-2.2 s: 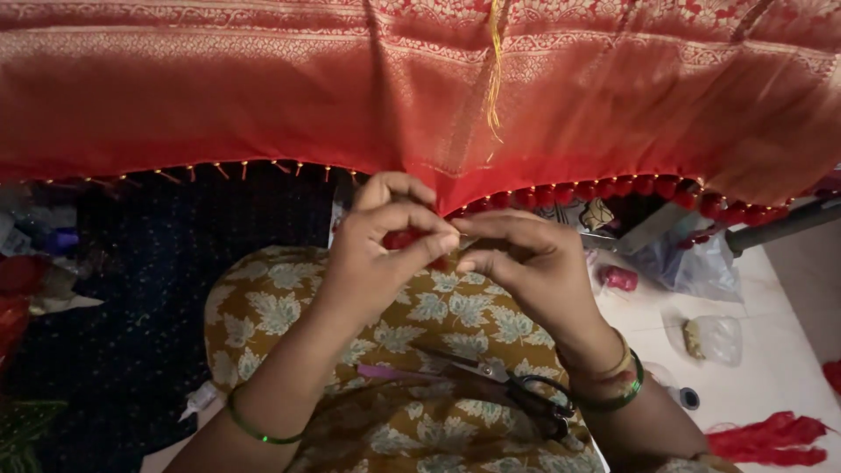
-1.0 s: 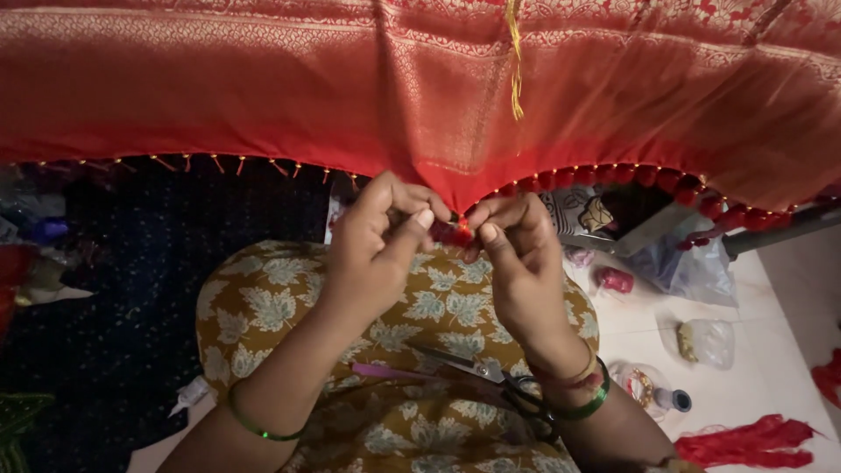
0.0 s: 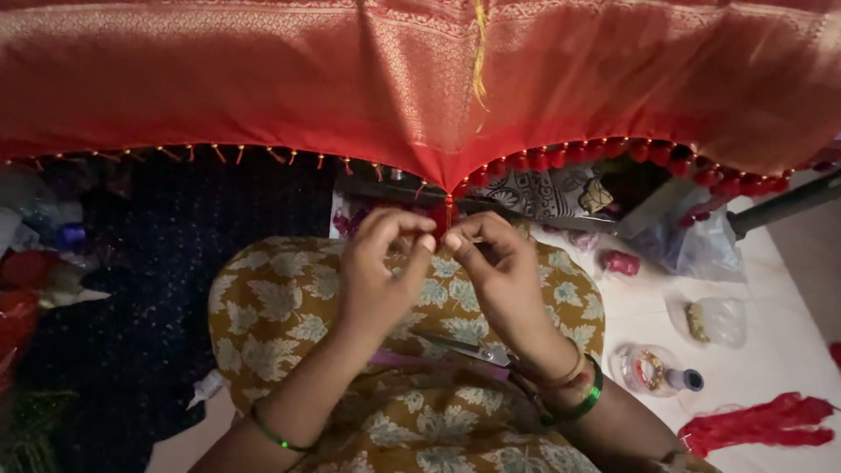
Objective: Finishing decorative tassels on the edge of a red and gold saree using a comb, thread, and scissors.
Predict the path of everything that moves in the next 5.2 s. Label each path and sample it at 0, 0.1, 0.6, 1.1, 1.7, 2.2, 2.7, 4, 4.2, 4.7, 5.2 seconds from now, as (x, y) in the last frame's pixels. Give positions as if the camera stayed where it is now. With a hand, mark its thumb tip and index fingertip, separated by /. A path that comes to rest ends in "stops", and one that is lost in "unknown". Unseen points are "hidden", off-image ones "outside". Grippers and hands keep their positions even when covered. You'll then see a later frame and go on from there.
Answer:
black-handled scissors: (491, 356) (491, 356) (500, 352) (581, 396) (507, 280) (519, 274) (581, 259) (524, 272) (511, 348) (480, 310) (480, 310)
small red thread bundle: (443, 217) (443, 217) (439, 192) (436, 170) (420, 182) (422, 188) (437, 179) (394, 225) (394, 233) (403, 231) (464, 239)
red and gold saree: (427, 81) (428, 83) (460, 70) (451, 67) (391, 71) (404, 69) (415, 47) (410, 63) stops
gold thread strand: (448, 214) (449, 208) (438, 189) (435, 167) (415, 182) (418, 183) hidden hidden hidden hidden hidden
left hand: (428, 243)/(428, 236) (435, 227)/(438, 225) (434, 204)/(429, 204) (434, 184)/(425, 182) (403, 194)/(407, 190) (409, 190)/(407, 195) (443, 163)/(447, 166) (393, 205)/(401, 202) (386, 208)/(400, 207) (392, 211)/(399, 203) (478, 256)/(475, 224)
right hand: (449, 240)/(447, 242) (445, 244)/(447, 246) (545, 388)/(532, 354) (607, 443)/(595, 421) (561, 350)/(555, 342) (554, 347)/(563, 336) (605, 335)/(612, 305) (547, 314)/(556, 298) (544, 356)/(532, 347) (433, 232)/(419, 236) (474, 237)/(478, 223)

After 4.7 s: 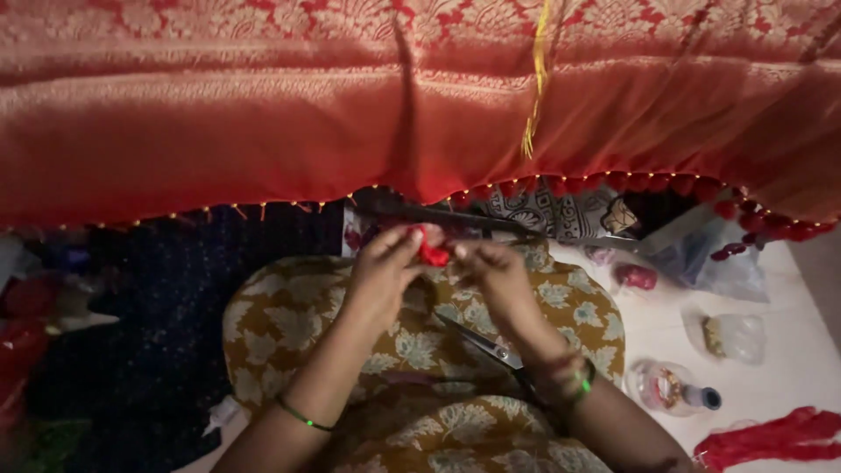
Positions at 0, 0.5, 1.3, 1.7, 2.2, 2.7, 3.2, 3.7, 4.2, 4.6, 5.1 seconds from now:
small red thread bundle: (431, 251) (493, 261) (525, 267) (504, 274) hidden hidden hidden (486, 272) (484, 279) (468, 274) (504, 231)
red and gold saree: (434, 102) (434, 102) (451, 95) (447, 109) (454, 121) (449, 125) (454, 118) (452, 122) (459, 120) (455, 107) (453, 113)
left hand: (421, 232)/(426, 223) (508, 277)/(504, 244) (457, 218)/(460, 209) (443, 225)/(443, 223) (462, 266)/(460, 260) (460, 271)/(457, 271) (461, 267)/(459, 267) (481, 256)/(500, 260) (486, 254)/(502, 263) (473, 239)/(487, 262) (475, 249)/(489, 260)
right hand: (460, 251)/(446, 255) (505, 258)/(509, 245) (582, 234)/(588, 227) (526, 246)/(523, 243) (506, 259)/(488, 243) (494, 256)/(481, 241) (503, 261)/(499, 258) (543, 255)/(540, 248) (522, 247)/(529, 233) (520, 249)/(523, 251) (594, 185)/(610, 181)

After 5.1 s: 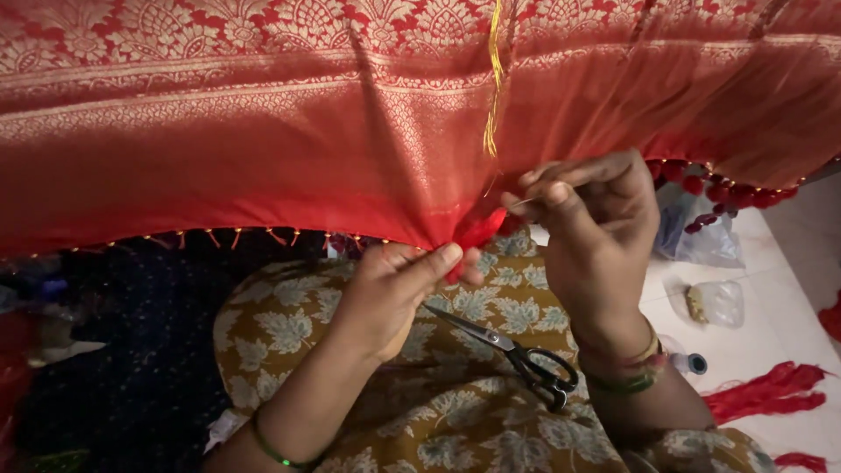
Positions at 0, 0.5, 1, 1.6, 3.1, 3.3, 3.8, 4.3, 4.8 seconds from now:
pink comb: hidden hidden hidden hidden (530, 189) (476, 256) (534, 236) (541, 212) (533, 209)
small red thread bundle: (478, 233) (462, 266) (429, 265) hidden (420, 222) (412, 213) (426, 221) (427, 225) (428, 228)
red and gold saree: (414, 118) (419, 126) (416, 118) (420, 158) (420, 160) (404, 125) (412, 73) (408, 82) (411, 90)
left hand: (451, 252)/(466, 262) (436, 283)/(450, 279) (427, 267)/(443, 268) (435, 239)/(439, 236) (420, 200)/(433, 205) (416, 188)/(429, 196) (428, 193)/(435, 198) (433, 201)/(441, 204) (439, 207)/(447, 206)
right hand: (562, 182)/(578, 176) (541, 244)/(547, 234) (444, 337)/(438, 331) (455, 247)/(441, 264) (544, 233)/(539, 191) (491, 279)/(496, 238) (508, 250)/(473, 240) (501, 235)/(470, 224) (507, 227)/(474, 214)

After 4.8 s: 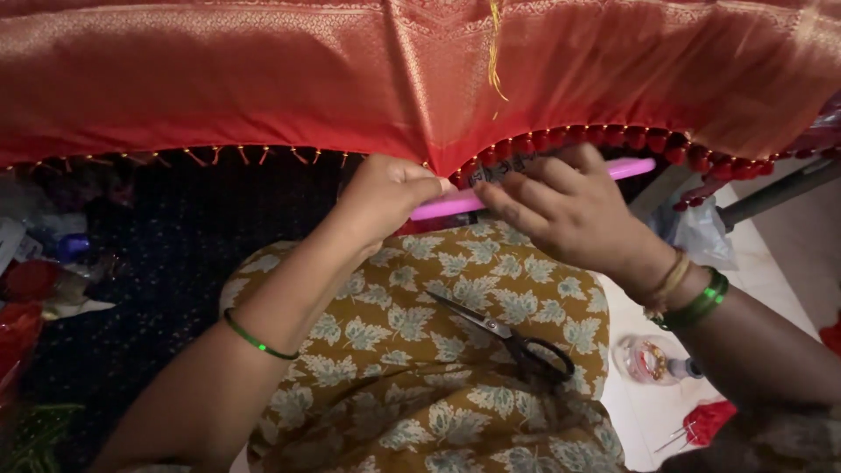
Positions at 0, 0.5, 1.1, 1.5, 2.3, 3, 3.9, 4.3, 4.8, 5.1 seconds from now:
pink comb: (532, 188) (524, 222) (474, 311) (414, 319) stops
small red thread bundle: (434, 208) (435, 211) (429, 205) (433, 215) (439, 226) (457, 228) (445, 217) (442, 227) (426, 211) (431, 219)
red and gold saree: (423, 79) (419, 79) (419, 77) (413, 86) (418, 84) (430, 75) (420, 68) (411, 71) (406, 86) (410, 91)
gold thread strand: hidden hidden hidden hidden hidden hidden (507, 127) (484, 132) hidden hidden
left hand: (445, 188)/(453, 189) (442, 191)/(449, 193) (433, 187)/(445, 192) (432, 232)/(443, 231) (438, 236)/(432, 227) (447, 222)/(459, 219) (440, 218)/(446, 215) (441, 218)/(451, 217) (406, 195)/(422, 195) (419, 204)/(433, 204)
right hand: (507, 205)/(477, 190) (494, 237)/(468, 236) (459, 323)/(439, 314) (450, 200)/(447, 208) (448, 207)/(438, 215) (470, 236)/(467, 229) (510, 148)/(497, 140) (477, 244)/(469, 239) (761, 251)/(739, 245) (609, 234)/(623, 224)

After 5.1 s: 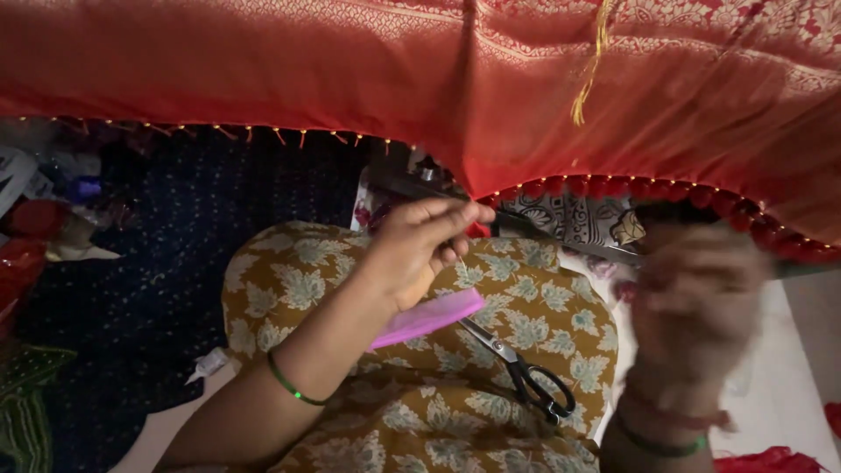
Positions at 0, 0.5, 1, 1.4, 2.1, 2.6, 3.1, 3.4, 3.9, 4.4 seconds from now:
small red thread bundle: (477, 229) (475, 232) (487, 227) (479, 224) (464, 217) (465, 218) (466, 220) (468, 217) (471, 213) (474, 221)
red and gold saree: (484, 89) (477, 92) (487, 92) (493, 66) (492, 83) (486, 60) (492, 80) (497, 75) (493, 72) (495, 79)
left hand: (468, 211)/(481, 212) (471, 214)/(485, 220) (474, 233)/(475, 227) (455, 221)/(467, 205) (454, 220)/(461, 210) (432, 219)/(429, 213) (457, 228)/(462, 219) (458, 228)/(455, 217) (464, 225)/(465, 218) (460, 207)/(457, 210)
right hand: (678, 286)/(700, 280) (479, 288)/(480, 242) (513, 216)/(512, 217) (455, 198)/(445, 183) (483, 232)/(483, 212) (443, 188)/(439, 179) (499, 234)/(500, 216) (474, 208)/(466, 200) (494, 202)/(500, 194) (491, 212)/(489, 216)

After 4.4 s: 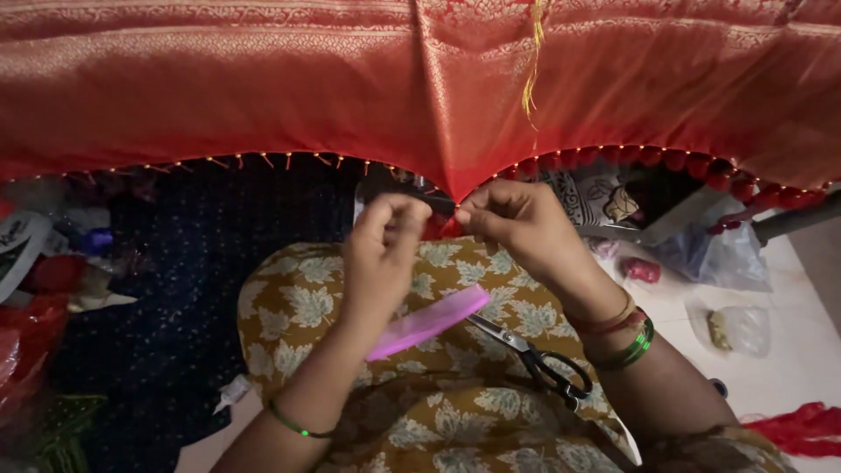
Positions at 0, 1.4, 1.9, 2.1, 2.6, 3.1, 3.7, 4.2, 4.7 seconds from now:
small red thread bundle: (448, 226) (445, 220) (444, 221) (444, 221) (450, 219) (453, 223) (450, 224) (436, 227) (422, 230)
red and gold saree: (447, 85) (431, 76) (426, 79) (429, 79) (447, 87) (448, 83) (439, 83) stops
left hand: (431, 215)/(430, 218) (443, 234)/(446, 227) (436, 232)/(435, 222) (443, 236)/(445, 231) (463, 249)/(457, 239) (433, 218)/(435, 212) (438, 225)/(435, 224) (445, 224)/(448, 216) (440, 223)/(434, 225)
right hand: (462, 215)/(462, 219) (469, 217)/(457, 205) (452, 225)/(448, 211) (460, 242)/(453, 216) (471, 218)/(478, 215) (477, 222)/(476, 215) (480, 225)/(470, 214) (463, 215)/(458, 198) (458, 222)/(450, 208)

